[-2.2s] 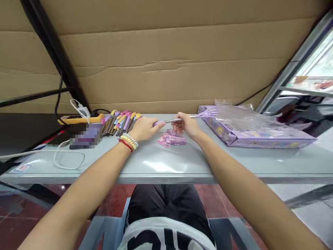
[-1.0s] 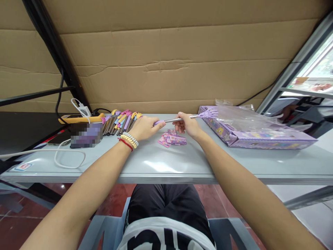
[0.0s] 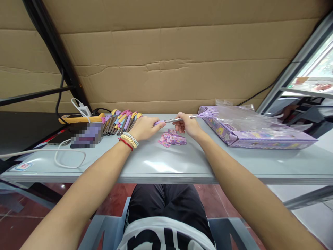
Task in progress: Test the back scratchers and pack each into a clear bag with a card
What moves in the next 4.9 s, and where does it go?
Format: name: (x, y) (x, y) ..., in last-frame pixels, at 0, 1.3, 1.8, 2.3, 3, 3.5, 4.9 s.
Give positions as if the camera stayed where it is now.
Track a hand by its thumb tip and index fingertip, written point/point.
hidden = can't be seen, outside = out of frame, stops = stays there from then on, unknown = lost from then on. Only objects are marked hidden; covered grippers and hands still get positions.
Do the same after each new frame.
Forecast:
purple telescopic back scratcher: (181, 119) (167, 115) (168, 119) (172, 120) (168, 126) (162, 122) (161, 124)
left hand: (165, 124)/(157, 129) (148, 111)/(139, 117) (144, 111)/(143, 121) (150, 113)/(149, 122) (161, 126)/(155, 128) (156, 124)/(156, 124) (157, 126)/(157, 128)
right hand: (176, 111)/(174, 124) (181, 115)/(185, 118) (181, 114)/(191, 123) (184, 113)/(192, 121) (174, 116)/(179, 125) (176, 115)/(175, 121) (166, 138)/(169, 134)

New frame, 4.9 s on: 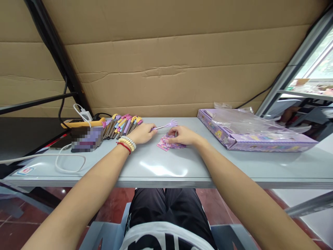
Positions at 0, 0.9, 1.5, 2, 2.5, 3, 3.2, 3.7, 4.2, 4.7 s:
purple telescopic back scratcher: (160, 128) (160, 129) (158, 129) (156, 131) (164, 126) (167, 117) (171, 107) (176, 107) (174, 108) (161, 113)
left hand: (156, 130)/(156, 131) (156, 131)/(155, 132) (156, 132)/(154, 134) (156, 134)/(153, 135) (156, 130)/(159, 129) (154, 120)/(154, 122) (134, 111)/(136, 111) (110, 109)/(115, 108) (116, 111)/(119, 111) (145, 115)/(148, 115)
right hand: (166, 142)/(168, 137) (168, 137)/(171, 132) (170, 133)/(174, 130) (198, 124)/(216, 113) (171, 120)/(172, 122) (180, 112)/(184, 113) (218, 95)/(220, 103) (260, 105)/(264, 106) (250, 106)/(253, 102) (192, 104)/(191, 109)

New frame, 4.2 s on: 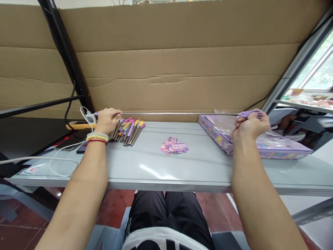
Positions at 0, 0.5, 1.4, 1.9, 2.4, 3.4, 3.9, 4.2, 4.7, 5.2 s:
purple telescopic back scratcher: (177, 114) (164, 118) (163, 125) (171, 113) (180, 110) (171, 121) (162, 125) (163, 126) (169, 121) (179, 112)
left hand: (121, 115)/(124, 115) (150, 119)/(152, 119) (160, 127)/(161, 127) (141, 117)/(144, 117) (113, 112)/(118, 110) (161, 124)/(161, 125) (158, 126)/(158, 127) (161, 128)/(159, 129) (153, 123)/(151, 126) (116, 113)/(120, 112)
right hand: (248, 114)/(250, 110) (194, 111)/(193, 115) (171, 126)/(173, 123) (214, 104)/(210, 115) (269, 107)/(255, 117) (191, 113)/(185, 119) (174, 122)/(171, 127) (174, 122)/(173, 131) (194, 110)/(195, 121) (258, 112)/(256, 116)

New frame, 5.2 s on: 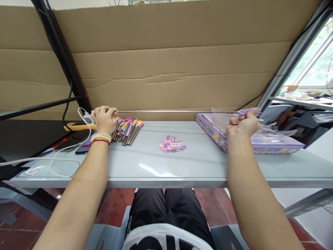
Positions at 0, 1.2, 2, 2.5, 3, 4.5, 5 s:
purple telescopic back scratcher: (176, 111) (173, 114) (167, 122) (163, 127) (163, 127) (197, 119) (204, 131)
left hand: (114, 113)/(118, 112) (117, 117)/(120, 117) (154, 126)/(155, 127) (161, 129)/(161, 129) (161, 129)/(156, 132) (163, 131)/(161, 135) (161, 131)/(160, 134)
right hand: (253, 109)/(251, 113) (271, 112)/(250, 106) (184, 118)/(186, 118) (171, 129)/(174, 124) (175, 126)/(176, 127) (194, 111)/(193, 120) (202, 131)/(200, 127)

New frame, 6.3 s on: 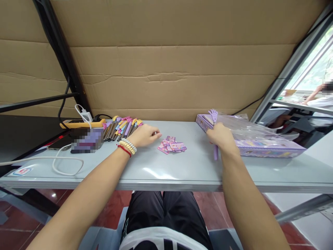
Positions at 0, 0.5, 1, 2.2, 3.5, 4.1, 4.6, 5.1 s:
purple telescopic back scratcher: (215, 135) (216, 145) (231, 143) (198, 122) (191, 130) (189, 130) (188, 125) hidden
long clear plastic bag: hidden hidden (236, 126) (174, 119) (154, 120) (148, 113) (139, 109) (139, 109)
left hand: (160, 134)/(159, 137) (160, 134)/(158, 138) (160, 135)/(159, 137) (162, 132)/(154, 116) (154, 125)/(159, 114) (167, 118)/(165, 124) (159, 115)/(157, 121) (162, 118)/(159, 121)
right hand: (209, 134)/(212, 129) (211, 141)/(210, 131) (223, 140)/(220, 133) (192, 110)/(192, 113) (180, 127)/(181, 126) (177, 125)/(178, 125) (182, 121)/(180, 126) unknown

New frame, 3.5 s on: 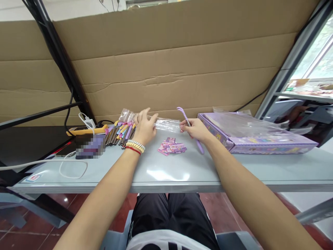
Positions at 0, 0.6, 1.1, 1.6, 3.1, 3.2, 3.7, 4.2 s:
purple telescopic back scratcher: (191, 130) (188, 130) (187, 126) hidden (182, 126) (181, 126) (173, 126) (167, 125)
long clear plastic bag: (153, 122) (146, 117) (138, 113) (138, 113) (137, 112) (137, 111) (136, 111) (140, 111)
left hand: (153, 127)/(158, 116) (165, 119)/(164, 126) (158, 117)/(156, 124) (160, 120)/(158, 123) (161, 119)/(158, 121) (163, 119)/(159, 122) (168, 124)/(164, 125) (174, 133)/(169, 132)

